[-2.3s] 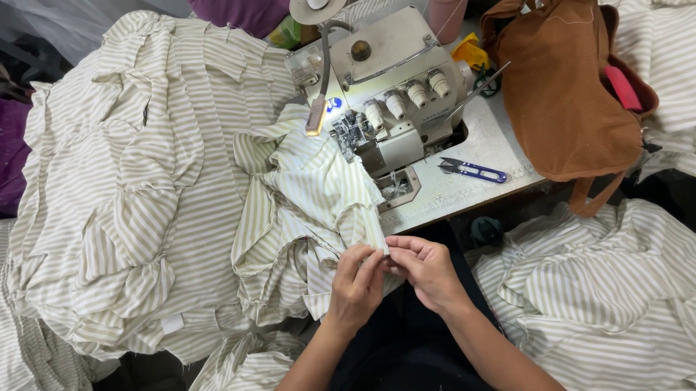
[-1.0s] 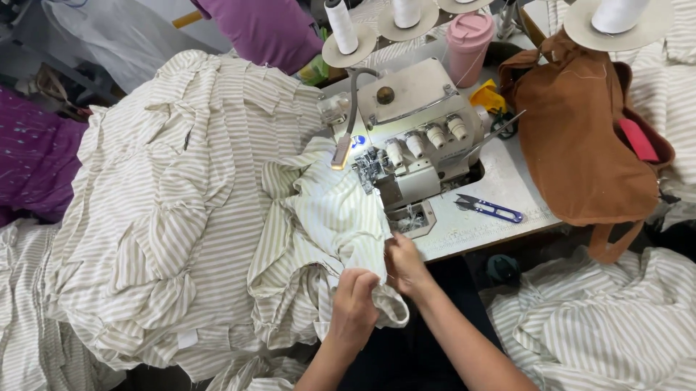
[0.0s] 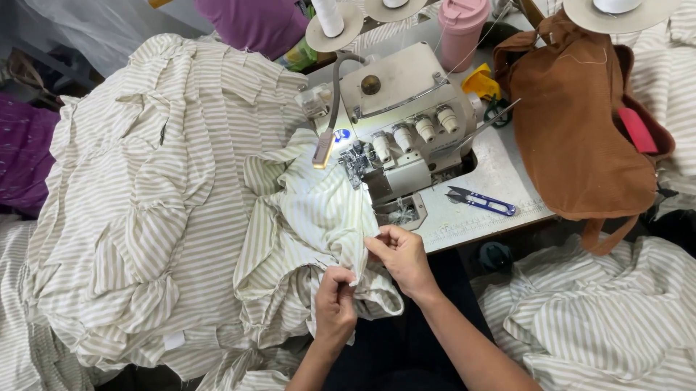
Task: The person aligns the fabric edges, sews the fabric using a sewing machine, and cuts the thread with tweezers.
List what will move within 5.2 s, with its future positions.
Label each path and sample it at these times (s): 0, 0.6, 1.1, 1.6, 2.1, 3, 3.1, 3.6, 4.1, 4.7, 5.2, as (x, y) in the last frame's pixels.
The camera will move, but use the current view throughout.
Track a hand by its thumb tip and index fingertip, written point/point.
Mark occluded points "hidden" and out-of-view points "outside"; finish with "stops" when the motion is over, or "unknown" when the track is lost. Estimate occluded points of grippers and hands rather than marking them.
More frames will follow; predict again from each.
beige and white striped garment: (313, 231) (315, 230) (313, 231) (311, 234) (308, 237) (303, 241) (304, 240) (301, 237) stops
left hand: (347, 281)/(354, 283) (354, 286)/(365, 286) (363, 284)/(376, 287) (367, 282)/(383, 286) (370, 285)/(384, 289) (357, 255)/(363, 258) (362, 240)/(363, 244) (364, 239)/(365, 240) (356, 232)/(363, 237) (356, 249)/(364, 251) (362, 262)/(367, 265)
right hand: (364, 241)/(370, 248) (375, 245)/(368, 241) (375, 249)/(372, 253) (370, 243)/(372, 245) (367, 237)/(391, 255) (368, 236)/(364, 239) (368, 234)/(360, 221) (371, 236)/(363, 227) (367, 223)/(370, 225) (365, 214)/(375, 217) (365, 213)/(374, 215)

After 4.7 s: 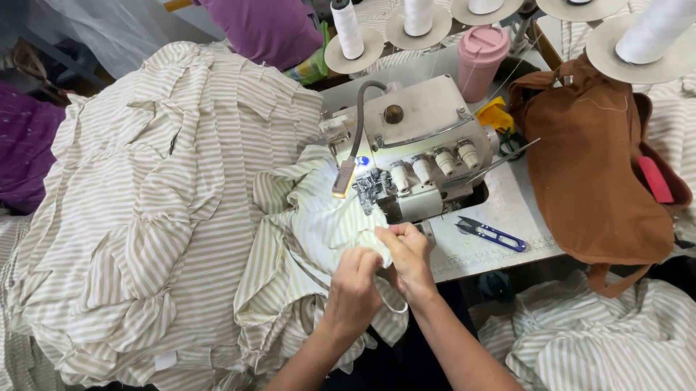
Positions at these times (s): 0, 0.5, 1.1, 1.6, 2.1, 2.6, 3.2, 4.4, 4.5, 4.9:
beige and white striped garment: (311, 247) (310, 246) (311, 246) (314, 235) (315, 235) (319, 239) (309, 246) (291, 265) (292, 264) (293, 259)
left hand: (370, 264)/(379, 268) (373, 278)/(379, 281) (376, 277)/(375, 278) (360, 260)/(357, 264) (356, 263)/(350, 266) (352, 271)/(349, 275) (356, 284)/(358, 287) (347, 311)/(361, 299) (341, 310)/(358, 300) (350, 287)/(351, 288)
right hand: (377, 229)/(387, 232) (378, 228)/(387, 231) (380, 237)/(377, 235) (374, 237)/(370, 232) (376, 232)/(371, 232) (374, 240)/(370, 241) (375, 246)/(373, 244) (350, 282)/(346, 268) (350, 283)/(347, 270) (356, 281)/(364, 250)

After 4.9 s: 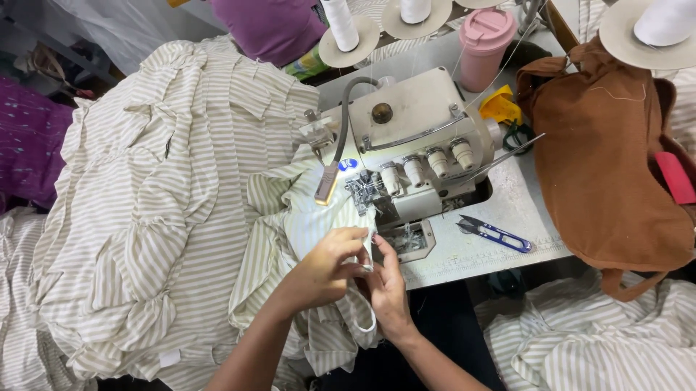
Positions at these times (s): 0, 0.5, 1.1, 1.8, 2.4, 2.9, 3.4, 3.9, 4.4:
beige and white striped garment: (301, 244) (300, 246) (310, 213) (314, 211) (307, 229) (309, 229) (306, 237) (306, 241) (303, 244)
left hand: (358, 273)/(358, 273) (359, 269)/(360, 274) (334, 245)/(329, 247) (345, 245)/(338, 248) (351, 256)/(349, 260) (352, 259)/(350, 262) (354, 272)/(364, 269) (349, 282)/(367, 270) (344, 285)/(364, 270)
right hand: (364, 267)/(374, 236) (359, 260)/(372, 228) (363, 259)/(371, 226) (364, 260)/(372, 226) (377, 230)/(372, 231) (380, 229)/(374, 230) (376, 239)/(368, 232) (378, 248)/(372, 240) (374, 248)/(371, 244)

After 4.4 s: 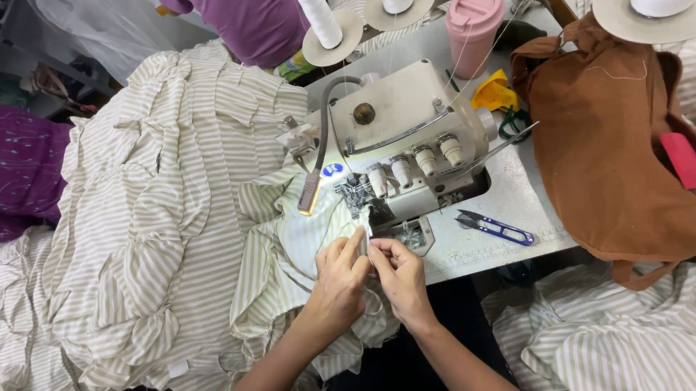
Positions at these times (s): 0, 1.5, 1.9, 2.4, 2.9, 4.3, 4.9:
beige and white striped garment: (297, 250) (301, 236) (298, 249) (299, 254) (296, 257) (291, 250) (291, 253)
left hand: (342, 289)/(360, 273) (339, 261)/(338, 265) (340, 280)/(353, 276) (350, 283)/(365, 271) (347, 291)/(364, 271) (339, 292)/(358, 270) (339, 288)/(357, 272)
right hand: (370, 250)/(367, 245) (365, 254)/(360, 237) (369, 259)/(363, 239) (373, 256)/(361, 247) (373, 251)/(357, 258) (386, 221)/(377, 213) (379, 214)/(372, 213)

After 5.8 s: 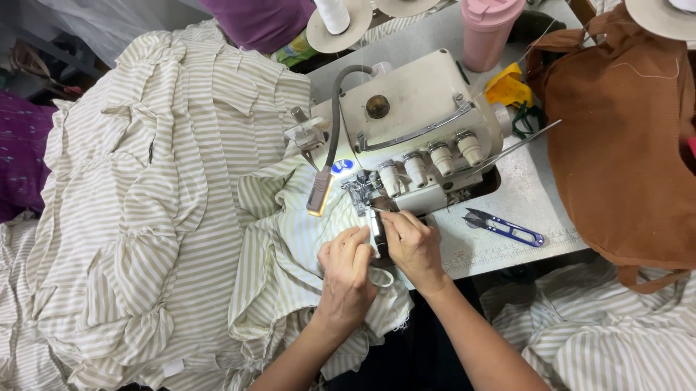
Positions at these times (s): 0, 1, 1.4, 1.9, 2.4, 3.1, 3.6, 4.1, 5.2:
left hand: (355, 264)/(368, 257) (361, 240)/(366, 246) (365, 239)/(369, 246) (368, 242)/(371, 240) (358, 228)/(362, 228) (356, 232)/(365, 226) (358, 231)/(365, 229) (362, 231)/(365, 237) (360, 223)/(365, 226)
right hand: (389, 217)/(383, 215) (360, 249)/(363, 258) (358, 258)/(353, 259) (359, 258)/(359, 263) (365, 256)/(360, 248) (359, 260)/(347, 246) (360, 263)/(347, 257) (378, 242)/(373, 241) (372, 236)/(366, 244)

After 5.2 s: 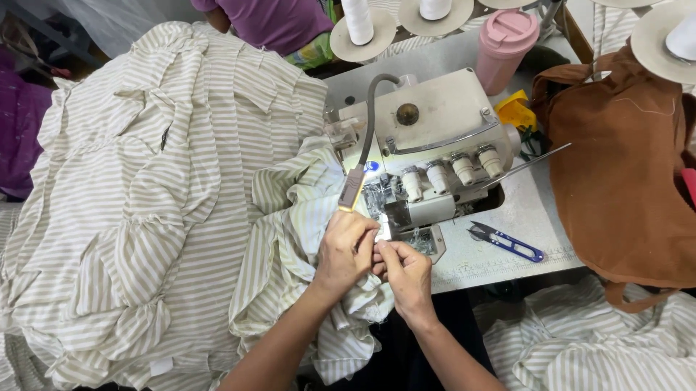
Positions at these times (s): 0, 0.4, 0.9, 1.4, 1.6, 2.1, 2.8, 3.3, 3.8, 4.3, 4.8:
right hand: (380, 242)/(372, 250) (389, 233)/(392, 240) (387, 230)/(394, 238) (387, 228)/(391, 240) (387, 229)/(392, 238) (388, 226)/(383, 224) (392, 225)/(383, 225) (388, 229)/(389, 222) (388, 229)/(393, 229) (396, 226)/(399, 230) (395, 230)/(399, 233)

